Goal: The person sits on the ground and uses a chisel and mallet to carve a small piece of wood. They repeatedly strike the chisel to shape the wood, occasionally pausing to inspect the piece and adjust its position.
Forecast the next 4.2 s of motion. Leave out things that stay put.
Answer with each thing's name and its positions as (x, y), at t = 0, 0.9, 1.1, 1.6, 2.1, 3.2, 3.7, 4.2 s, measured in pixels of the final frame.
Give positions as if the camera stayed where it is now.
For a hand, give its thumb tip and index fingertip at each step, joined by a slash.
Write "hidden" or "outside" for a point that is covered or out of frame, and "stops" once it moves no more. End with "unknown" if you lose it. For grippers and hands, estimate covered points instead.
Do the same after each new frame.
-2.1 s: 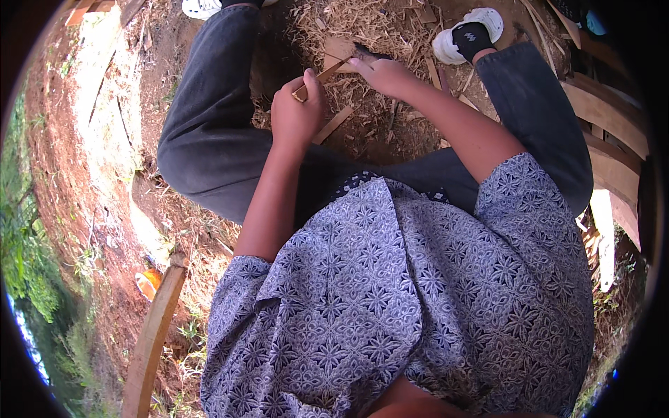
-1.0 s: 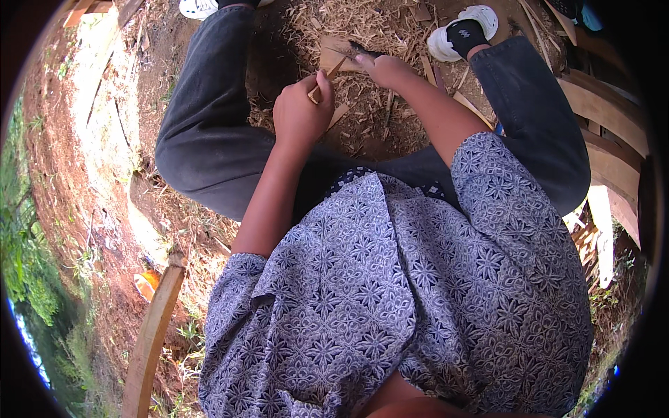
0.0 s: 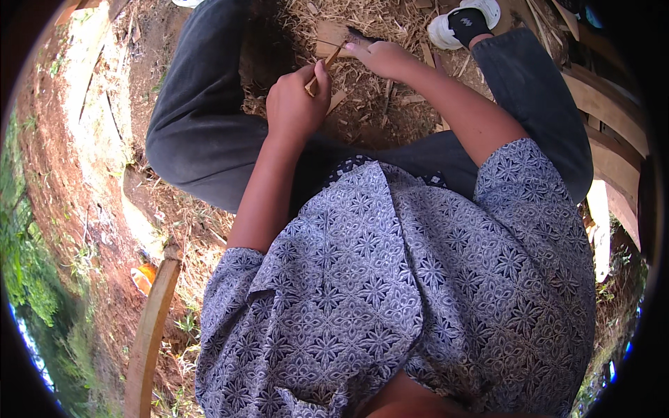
thin wooden stick: (325, 66) (334, 70) (325, 67) (333, 67) (334, 69) (340, 73) (338, 73) (348, 61)
left hand: (323, 65)/(319, 80) (335, 69)/(331, 80) (325, 68)/(322, 82) (333, 67)/(327, 82) (334, 69)/(329, 81) (347, 79)/(330, 94) (347, 81)/(325, 92) (356, 81)/(339, 90)

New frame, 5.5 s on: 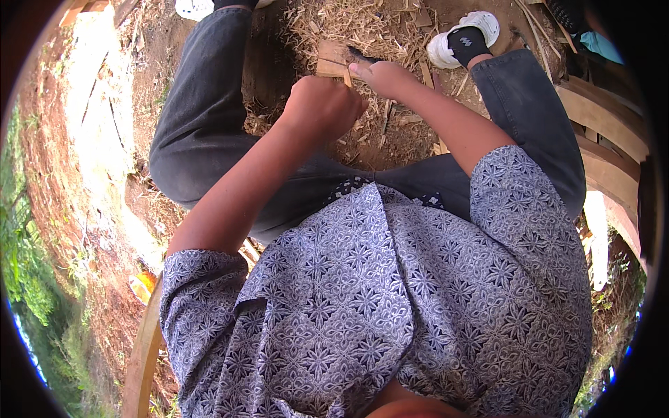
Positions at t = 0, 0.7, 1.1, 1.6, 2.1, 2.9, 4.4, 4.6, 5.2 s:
thin wooden stick: (348, 83) (342, 85) (338, 88) (333, 89) (328, 83) (318, 71) (324, 70) (318, 67) (327, 69)
left hand: (356, 104)/(338, 112) (352, 94)/(329, 108) (347, 94)/(324, 110) (341, 92)/(324, 106) (329, 82)/(323, 99) (310, 63)/(318, 73) (323, 60)/(325, 74) (317, 58)/(321, 71) (326, 67)/(328, 75)

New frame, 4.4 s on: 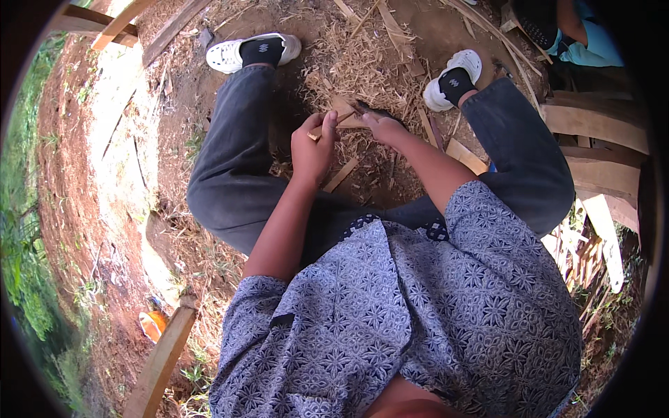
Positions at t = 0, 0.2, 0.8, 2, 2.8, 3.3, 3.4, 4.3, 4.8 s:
thin wooden stick: (334, 123) (329, 121) (337, 122) (335, 123) (334, 121) (334, 122) (336, 125) (347, 129) (346, 130)
left hand: (333, 115)/(336, 127) (329, 113)/(332, 124) (336, 121)/(338, 127) (342, 121)/(339, 126) (335, 117)/(337, 120) (334, 116)/(338, 121) (337, 118)/(340, 124) (352, 130)/(350, 128) (355, 132)/(351, 126)

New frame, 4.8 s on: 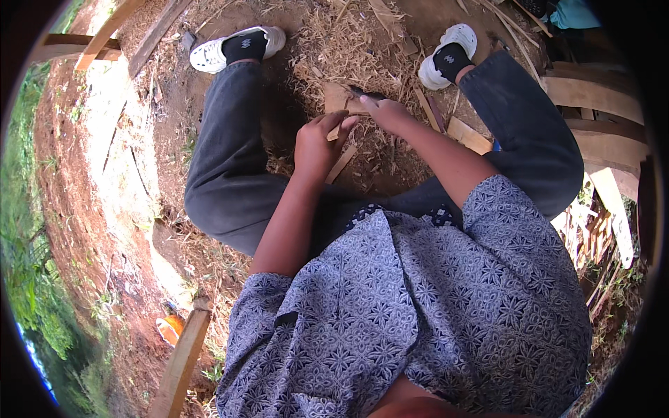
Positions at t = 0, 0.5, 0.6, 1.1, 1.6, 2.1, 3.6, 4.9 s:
thin wooden stick: (341, 118) (336, 117) (331, 111) (331, 113) (338, 116) (327, 110) (351, 94) (359, 99)
small carving knife: (359, 97) (358, 101) (355, 97) (353, 100) (357, 101) (355, 100) (404, 43) (401, 96)
left hand: (351, 119)/(346, 114) (344, 113)/(340, 110) (335, 110)/(333, 109) (334, 110)/(333, 113) (340, 111)/(336, 113) (327, 103)/(329, 110) (342, 79)/(337, 63) (330, 110)/(327, 104)
right hand: (360, 97)/(375, 110) (359, 98)/(374, 113) (358, 97)/(373, 118) (356, 96)/(374, 115) (354, 97)/(376, 112) (354, 99)/(374, 111) (390, 57)/(388, 67) (408, 108)/(396, 94)

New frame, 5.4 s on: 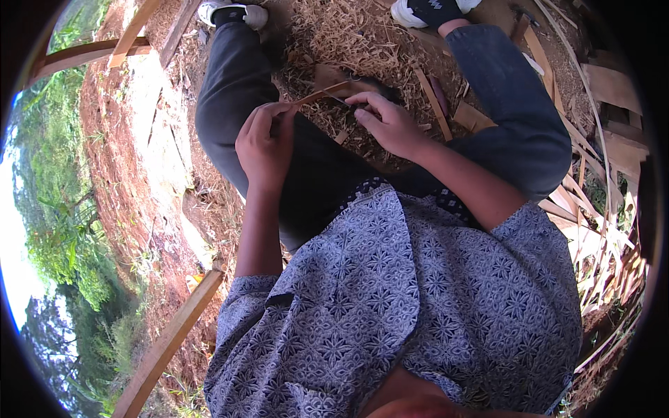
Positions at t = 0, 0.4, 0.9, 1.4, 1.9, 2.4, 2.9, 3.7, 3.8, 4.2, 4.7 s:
thin wooden stick: (319, 94) (324, 90) (336, 84) stops
small carving knife: (346, 101) (328, 104) (323, 101) (325, 98) (358, 94) (365, 92) (346, 90) (353, 90) (340, 90) (337, 95) (364, 90)
left hand: (295, 107)/(289, 105) (299, 109)/(296, 108) (305, 107)/(306, 104) (309, 104)/(309, 102) (308, 102)/(308, 100) (308, 101)/(305, 100) (305, 100)/(301, 100) (305, 102)/(302, 101) (307, 97)/(304, 96) stops
right hand: (358, 113)/(348, 102) (352, 117)/(341, 106) (350, 113)/(339, 100) (353, 111)/(344, 98) (365, 104)/(359, 94) (364, 98)/(357, 88) (353, 109)/(344, 96) (362, 102)/(353, 89) (357, 101)/(347, 89) (361, 105)/(353, 94) (372, 95)/(367, 89)

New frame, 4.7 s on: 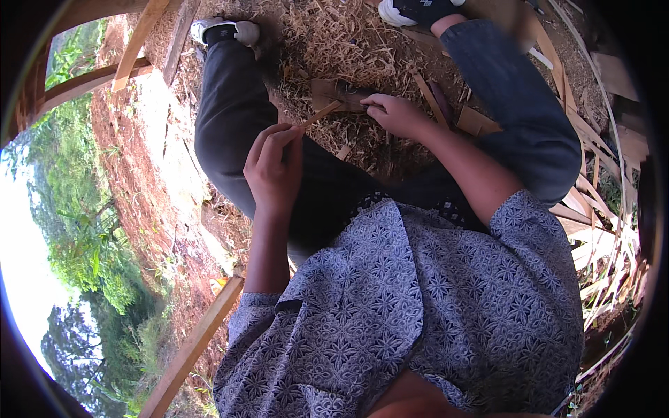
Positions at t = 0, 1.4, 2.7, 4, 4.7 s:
thin wooden stick: (319, 115) (315, 94) (311, 96) (321, 100) (316, 99)
small carving knife: (361, 102) (346, 99) (334, 101) (354, 105) (332, 111)
left hand: (298, 131)/(294, 130) (291, 98)/(286, 97) (296, 102)/(289, 103) (303, 111)/(299, 108) (289, 110)/(287, 110)
right hand: (369, 107)/(364, 100) (354, 111)/(351, 97) (347, 114)/(342, 102) (360, 113)/(357, 106) (345, 128)/(338, 111)

